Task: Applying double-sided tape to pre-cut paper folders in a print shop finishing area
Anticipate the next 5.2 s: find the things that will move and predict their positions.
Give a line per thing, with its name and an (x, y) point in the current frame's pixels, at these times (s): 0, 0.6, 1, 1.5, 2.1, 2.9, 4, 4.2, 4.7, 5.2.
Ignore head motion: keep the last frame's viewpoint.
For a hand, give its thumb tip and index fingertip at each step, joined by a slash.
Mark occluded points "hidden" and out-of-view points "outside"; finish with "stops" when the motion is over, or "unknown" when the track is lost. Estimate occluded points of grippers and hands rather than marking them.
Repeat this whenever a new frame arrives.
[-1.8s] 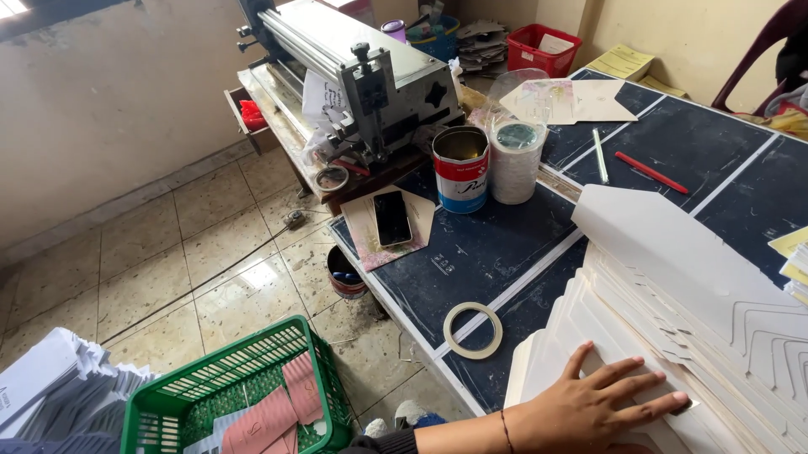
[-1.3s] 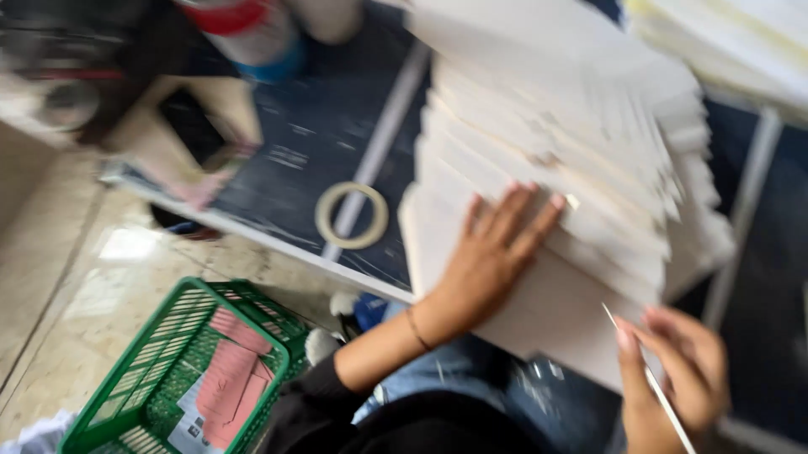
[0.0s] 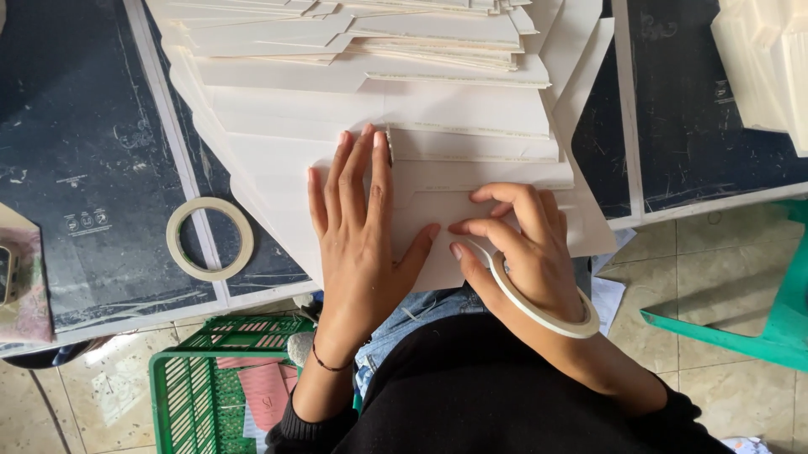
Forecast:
double-sided tape roll: (543, 303) (676, 292) (663, 292) (663, 322) (586, 323) (727, 310) (692, 304) (676, 314) (593, 320) (628, 324)
small metal cutting blade: (389, 148) (387, 143) (472, 223) (587, 227) (467, 204) (466, 200) (569, 220) (595, 212) (457, 200) (453, 199)
fanned stack of white pre-cut paper folders: (379, 113) (534, 62) (560, 77) (659, 100) (542, 141) (663, 114) (700, 126) (698, 139) (530, 156) (528, 141)
left hand: (435, 222)/(382, 139) (439, 219)/(382, 133) (445, 235)/(471, 212) (551, 261)/(583, 220) (467, 253)/(470, 194) (473, 262)/(473, 189) (519, 246)/(569, 207) (551, 240)/(595, 202) (458, 251)/(461, 192) (468, 261)/(453, 192)
right hand: (457, 245)/(457, 232) (592, 226)/(604, 232) (586, 228)/(600, 234) (602, 242)/(605, 244) (498, 271)/(512, 276) (640, 240)/(658, 247) (623, 228)/(623, 231) (617, 243)/(616, 242) (502, 274)/(514, 275) (541, 267)/(557, 252)

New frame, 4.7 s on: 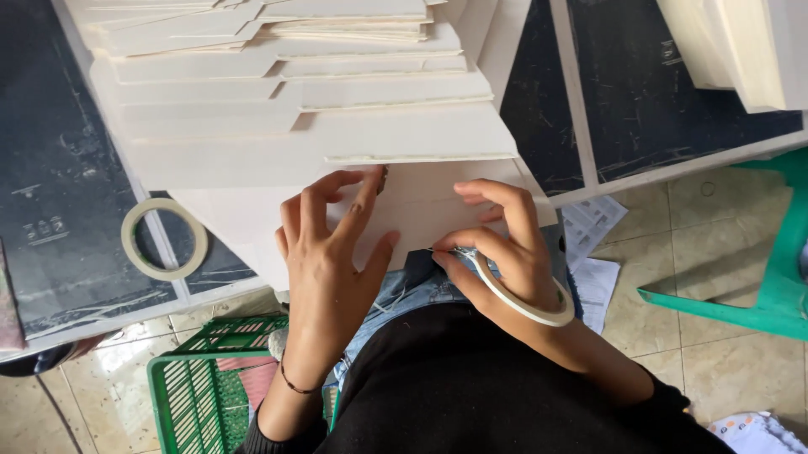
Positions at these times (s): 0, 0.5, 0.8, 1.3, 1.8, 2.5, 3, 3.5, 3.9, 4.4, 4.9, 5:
double-sided tape roll: (524, 290) (559, 292) (649, 270) (665, 282) (610, 255) (536, 291) (505, 284) (514, 284) (512, 285) (515, 299) (637, 269) (654, 278)
small metal cutting blade: (383, 179) (383, 179) (412, 176) (436, 182) (480, 194) (398, 180) (379, 188) (383, 186) (371, 174) (375, 173) (448, 176) (483, 184)
fanned stack of white pre-cut paper folders: (309, 107) (295, 100) (300, 92) (308, 94) (304, 96) (304, 100) (347, 98) (336, 99) (296, 114) (301, 109) (304, 98) (304, 94)
left hand: (391, 231)/(383, 170) (407, 241)/(380, 171) (424, 238)/(412, 168) (364, 226)/(424, 166) (439, 217)/(473, 180) (397, 223)/(400, 168) (393, 234)/(381, 172) (395, 231)/(382, 172) (398, 233)/(366, 165) (410, 241)/(367, 164) (458, 239)/(440, 163) (487, 248)/(477, 174)
right hand: (436, 251)/(445, 251) (476, 241)/(488, 225) (567, 213)/(583, 218) (582, 214)/(602, 220) (552, 190)/(546, 195) (457, 247)/(464, 241) (423, 250)/(439, 246) (432, 247)/(443, 242) (428, 244)/(433, 245) (439, 250)/(442, 236) (559, 213)/(574, 219) (571, 216)/(591, 219)

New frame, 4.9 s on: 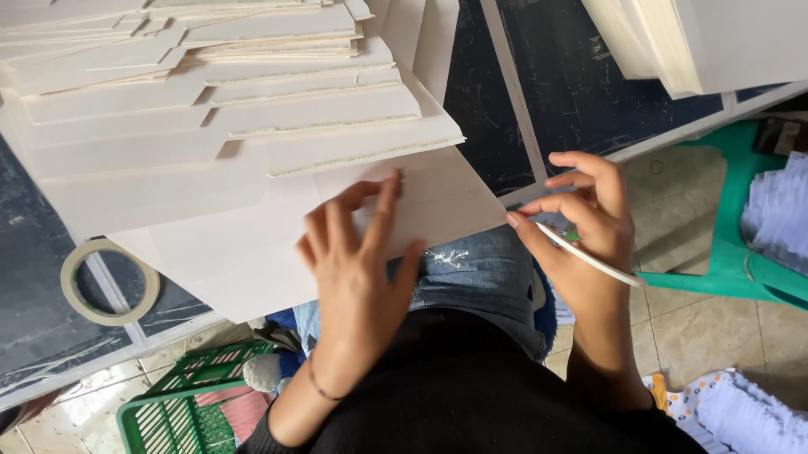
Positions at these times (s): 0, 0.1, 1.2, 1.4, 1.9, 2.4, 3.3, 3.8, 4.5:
double-sided tape roll: (588, 256) (602, 264) (553, 282) (500, 299) (478, 301) (577, 263) (559, 239) (556, 266) (467, 292)
small metal cutting blade: (399, 184) (433, 190) (370, 199) (358, 200) (346, 206) (439, 184) (443, 204) (478, 180) (350, 207)
fanned stack of white pre-cut paper folders: (240, 120) (238, 117) (240, 125) (242, 132) (227, 107) (222, 83) (229, 107) (235, 110) (240, 127)
left hand: (418, 245)/(389, 173) (447, 252)/(425, 181) (415, 218)/(450, 180) (355, 239)/(360, 190) (364, 259)/(343, 196) (434, 238)/(436, 176) (408, 236)/(434, 190) (443, 224)/(471, 188) (356, 262)/(344, 199)
right hand: (511, 209)/(525, 214) (521, 213)/(540, 214) (484, 231)/(482, 219) (414, 262)/(417, 252) (394, 258)/(406, 251) (503, 221)/(522, 228) (486, 193)/(490, 184) (491, 205)/(495, 206) (384, 261)/(389, 263)

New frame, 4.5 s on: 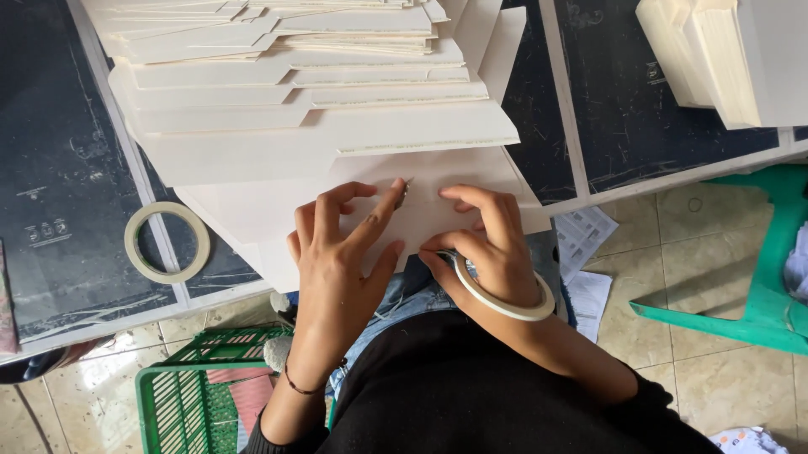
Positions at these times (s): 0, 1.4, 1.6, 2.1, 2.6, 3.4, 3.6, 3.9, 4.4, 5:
double-sided tape roll: (504, 288) (609, 259) (605, 268) (581, 293) (499, 300) (652, 288) (639, 287) (616, 257) (603, 268) (518, 295)
small metal cutting blade: (401, 194) (422, 157) (490, 206) (485, 194) (398, 195) (485, 203) (426, 189) (417, 149) (513, 190) (401, 189)
fanned stack of white pre-cut paper folders: (316, 107) (315, 98) (308, 105) (314, 107) (316, 116) (315, 106) (311, 95) (311, 82) (312, 101) (311, 102)
left hand: (398, 248)/(399, 185) (372, 202)/(421, 151) (455, 230)/(484, 192) (440, 218)/(486, 181) (404, 244)/(397, 185) (461, 250)/(479, 191) (364, 229)/(416, 175) (350, 205)/(418, 142) (474, 223)/(509, 189) (395, 237)/(401, 183)
right hand: (426, 249)/(432, 251) (538, 198)/(545, 204) (545, 202)/(542, 207) (511, 238)/(513, 228) (415, 248)/(425, 247) (571, 218)/(589, 225) (565, 217)/(584, 218) (548, 197)/(547, 198) (534, 200)/(539, 202) (440, 255)/(442, 254)

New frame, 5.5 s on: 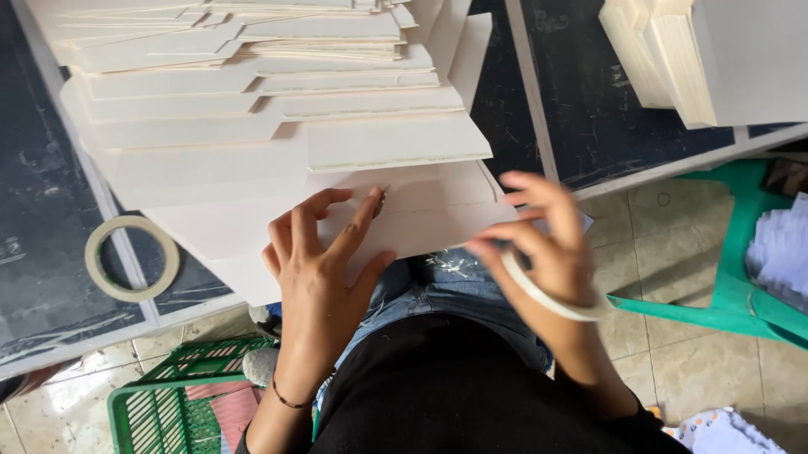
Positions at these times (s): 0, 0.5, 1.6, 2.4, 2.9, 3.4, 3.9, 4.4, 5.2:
double-sided tape roll: (550, 288) (610, 279) (584, 245) (581, 304) (489, 291) (579, 277) (612, 273) (583, 255) (566, 275)
small metal cutting blade: (380, 202) (473, 205) (363, 148) (512, 192) (372, 202) (372, 200) (462, 208) (388, 158) (463, 203)
fanned stack of white pre-cut paper folders: (278, 113) (287, 116) (284, 100) (282, 117) (294, 123) (289, 113) stops
left hand: (389, 253)/(377, 194) (456, 250)/(462, 192) (392, 212)/(359, 140) (482, 224)/(504, 190) (372, 247)/(370, 193) (384, 252)/(371, 189) (453, 256)/(455, 197) (329, 211)/(384, 152) (418, 227)/(461, 191)
right hand: (471, 243)/(483, 236) (542, 221)/(557, 233) (513, 198)/(527, 207) (523, 241)/(533, 234) (407, 255)/(414, 258) (492, 235)/(510, 232) (533, 224)/(555, 232) (514, 201)/(524, 208) (517, 214)/(515, 214)

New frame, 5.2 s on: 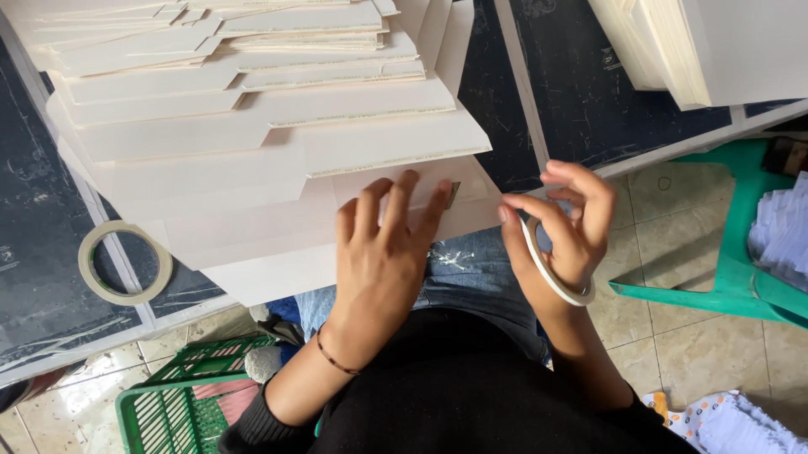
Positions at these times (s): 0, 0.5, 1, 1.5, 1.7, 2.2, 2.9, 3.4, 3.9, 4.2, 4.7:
double-sided tape roll: (558, 262) (546, 283) (477, 289) (599, 261) (593, 258) (566, 251) (557, 294) (527, 274) (535, 272) (534, 276) (569, 296)
small metal cutting blade: (452, 194) (421, 184) (362, 195) (384, 201) (438, 187) (345, 141) hidden hidden hidden hidden hidden
fanned stack of white pre-cut paper folders: (271, 107) (270, 117) (272, 116) (269, 114) (267, 113) (266, 112) (263, 118) (258, 121) stops
left hand: (407, 219)/(449, 181) (376, 223)/(420, 173) (375, 246)/(357, 187) (387, 246)/(382, 191) (441, 238)/(435, 179) (293, 202)/(339, 135) (452, 221)/(484, 185) (457, 249)/(488, 217) (462, 248)/(495, 219) (461, 249)/(493, 215) (427, 251)/(466, 222)
right hand: (507, 203)/(505, 202) (474, 235)/(475, 225) (395, 255)/(399, 252) (524, 208)/(539, 215) (515, 210)/(536, 218) (489, 197)/(507, 204) (504, 243)/(507, 239) (456, 232)/(465, 220) (478, 218)/(477, 211) (479, 226)/(476, 223) (514, 244)/(514, 216)

